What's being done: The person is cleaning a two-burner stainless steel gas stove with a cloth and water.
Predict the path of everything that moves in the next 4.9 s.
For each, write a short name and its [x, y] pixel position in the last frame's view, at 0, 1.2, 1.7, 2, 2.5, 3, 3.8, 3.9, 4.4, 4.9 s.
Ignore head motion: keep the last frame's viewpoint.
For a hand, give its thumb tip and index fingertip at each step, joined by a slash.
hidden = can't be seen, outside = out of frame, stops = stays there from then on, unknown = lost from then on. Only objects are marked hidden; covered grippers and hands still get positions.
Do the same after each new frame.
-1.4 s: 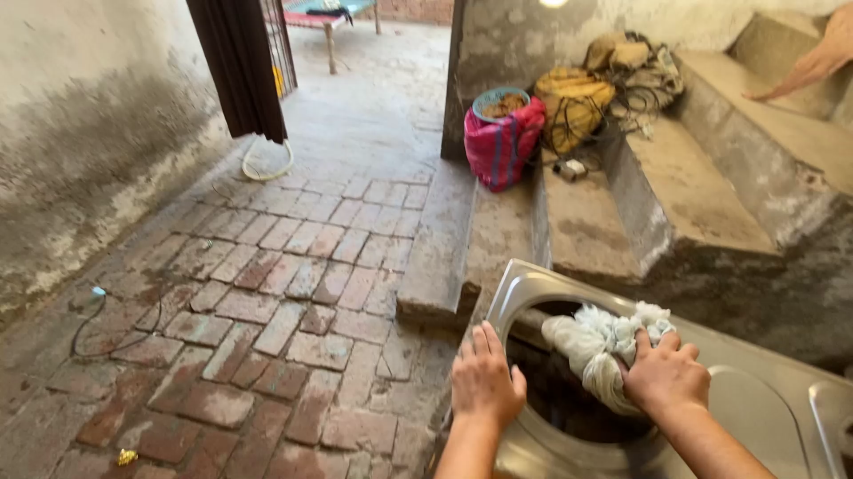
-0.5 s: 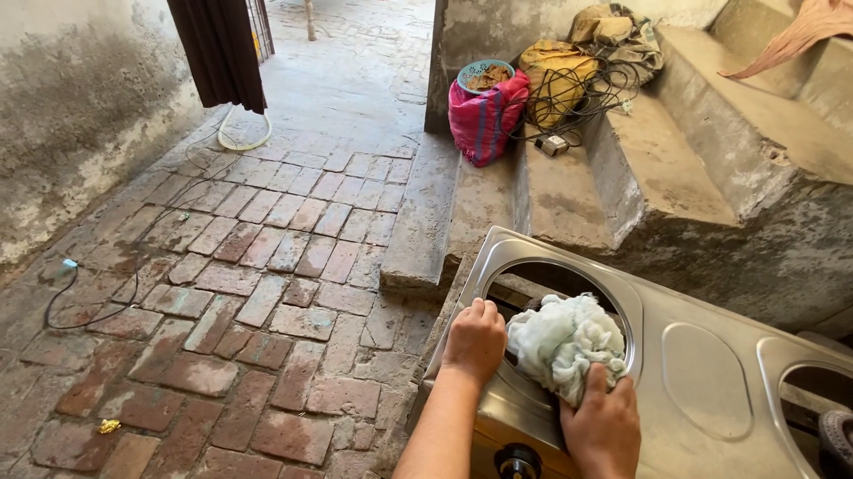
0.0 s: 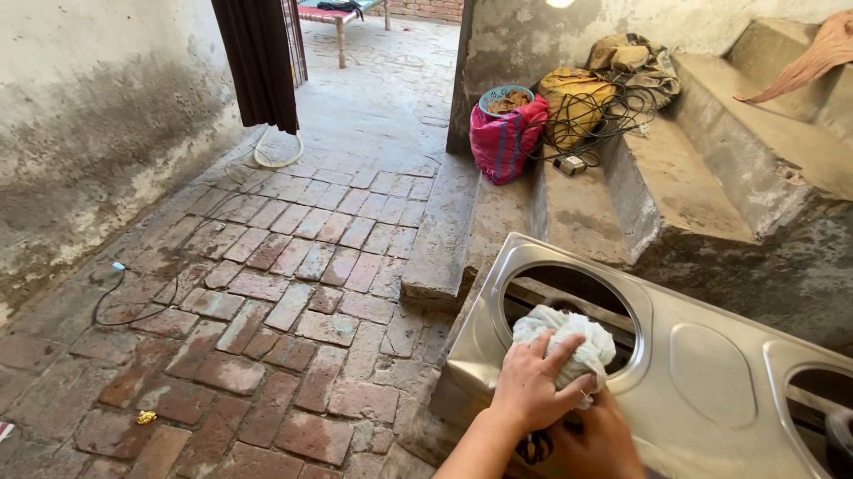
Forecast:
pale greenish-white cloth: [564, 343] [574, 402] [562, 413] [561, 431] outside outside outside outside outside outside
left hand: [589, 376]/[582, 332] [612, 465]/[616, 431] [613, 469]/[608, 447] outside/[605, 469] outside outside outside outside outside outside
right hand: [552, 420]/[559, 397] [617, 474]/[616, 419] outside/[624, 422] outside/[619, 441] outside outside outside outside outside outside

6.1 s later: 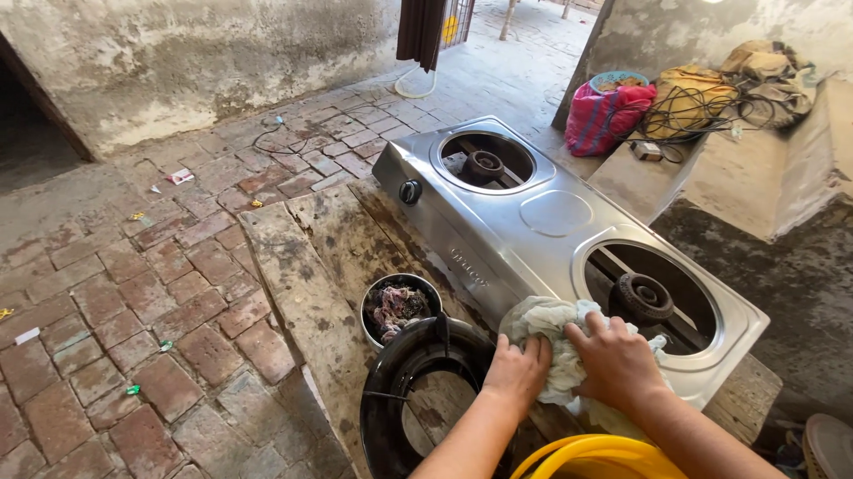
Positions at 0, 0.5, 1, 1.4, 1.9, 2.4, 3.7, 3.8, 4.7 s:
pale greenish-white cloth: [560, 342] [562, 350] [585, 360] [646, 363] [631, 348] [622, 370] [674, 406] [683, 396] [688, 363]
left hand: [532, 374]/[538, 335] [542, 378]/[552, 352] [548, 390]/[564, 356] [563, 387]/[565, 346] [566, 395]/[596, 333] [563, 359]/[579, 334] [665, 415]/[652, 358] [670, 406]/[649, 357] [684, 357]/[658, 358]
right hand: [582, 391]/[570, 328] [586, 398]/[572, 340] [630, 427]/[610, 353] [675, 393]/[702, 344] [643, 446]/[640, 354] [625, 442]/[623, 418] [695, 400]/[700, 373] [696, 392]/[710, 364] [673, 382]/[695, 359]

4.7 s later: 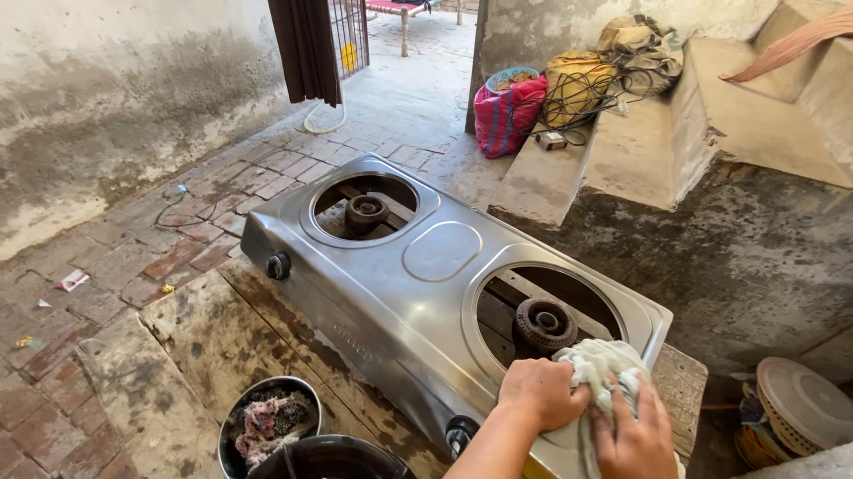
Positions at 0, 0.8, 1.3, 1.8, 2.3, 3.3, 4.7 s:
pale greenish-white cloth: [600, 386] [628, 341] [626, 360] [625, 355] [627, 338] [634, 355] [614, 447]
left hand: [583, 390]/[563, 393] [600, 407]/[556, 404] [585, 381]/[561, 402] [580, 378]/[561, 400] stops
right hand: [588, 413]/[606, 378] [601, 341]/[660, 309] [598, 363]/[614, 341] [608, 345]/[637, 313] [609, 328]/[659, 295] [636, 349]/[620, 360] outside/[599, 439]

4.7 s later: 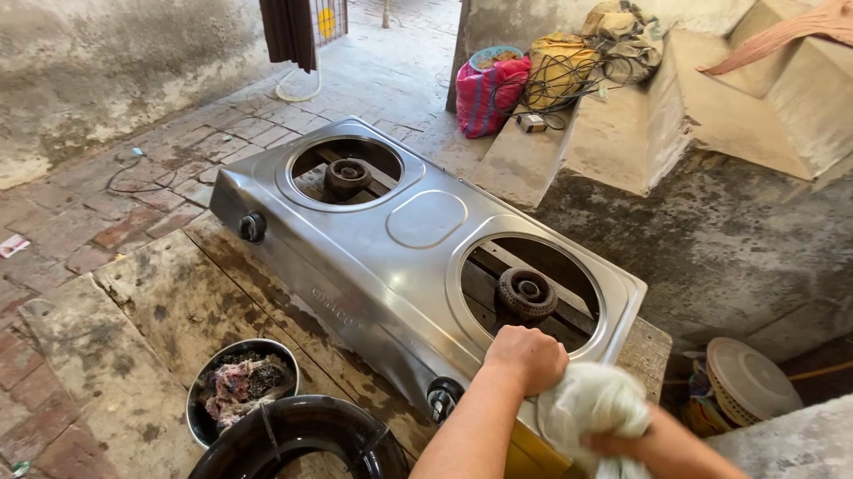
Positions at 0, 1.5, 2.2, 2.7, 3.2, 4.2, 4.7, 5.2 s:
pale greenish-white cloth: [593, 410] [613, 350] [592, 362] [488, 324] [488, 301] [492, 292] [492, 278] [489, 258]
left hand: [561, 348]/[541, 370] [562, 366]/[550, 372] [514, 360]/[506, 356] [447, 300]/[458, 268] [432, 287]/[446, 261] [432, 260]/[440, 260] [424, 241]/[441, 224] [422, 237]/[429, 220]
right hand: [582, 449]/[579, 404] [607, 368]/[608, 346] [563, 391]/[555, 361] [471, 362]/[454, 318] [448, 325]/[448, 295] [444, 296]/[454, 283] [445, 268]/[454, 264] [457, 243]/[467, 241]

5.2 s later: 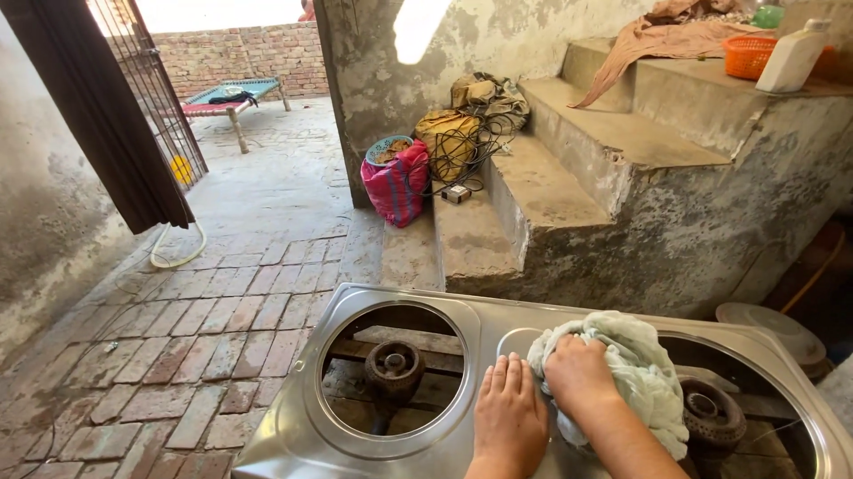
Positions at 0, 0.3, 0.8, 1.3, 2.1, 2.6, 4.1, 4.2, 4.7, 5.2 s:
pale greenish-white cloth: [613, 375] [616, 386] [613, 432] [608, 401] [615, 405] [636, 434] [546, 371] [540, 370] [536, 377] [533, 395]
left hand: [536, 391]/[520, 361] [535, 391]/[525, 357] [536, 385]/[527, 352] [533, 395]/[525, 364] [533, 395]/[522, 363] [529, 393]/[524, 361] [582, 400]/[535, 335] [576, 389]/[527, 328] [585, 396]/[547, 339] [558, 367]/[548, 388]
right hand: [561, 371]/[566, 362] [569, 394]/[559, 384] [590, 418]/[575, 422] [563, 408]/[556, 381] [548, 399]/[549, 373] [547, 395]/[562, 403] [523, 402]/[514, 387] [530, 389]/[509, 356] [556, 423]/[562, 364] [559, 414]/[563, 368]

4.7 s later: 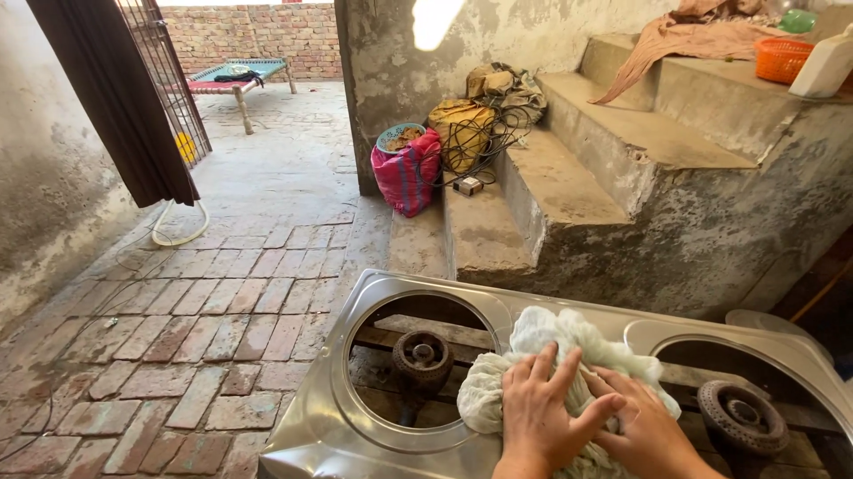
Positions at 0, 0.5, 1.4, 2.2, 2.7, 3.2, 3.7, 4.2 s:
pale greenish-white cloth: [560, 379] [557, 397] [551, 419] [564, 355] [552, 327] [550, 328] [552, 378] [515, 427]
left hand: [621, 401]/[574, 340] [587, 369]/[573, 391] outside/[601, 379] [587, 397]/[589, 345] [571, 355]/[572, 305] [561, 348]/[564, 302] [568, 413]/[564, 356] outside/[520, 426]
right hand: [578, 426]/[583, 366] [584, 417]/[587, 370] [595, 421]/[592, 373] [579, 393]/[592, 340] [565, 345]/[583, 302] [560, 342]/[572, 302] [563, 408]/[571, 353] [520, 468]/[534, 406]

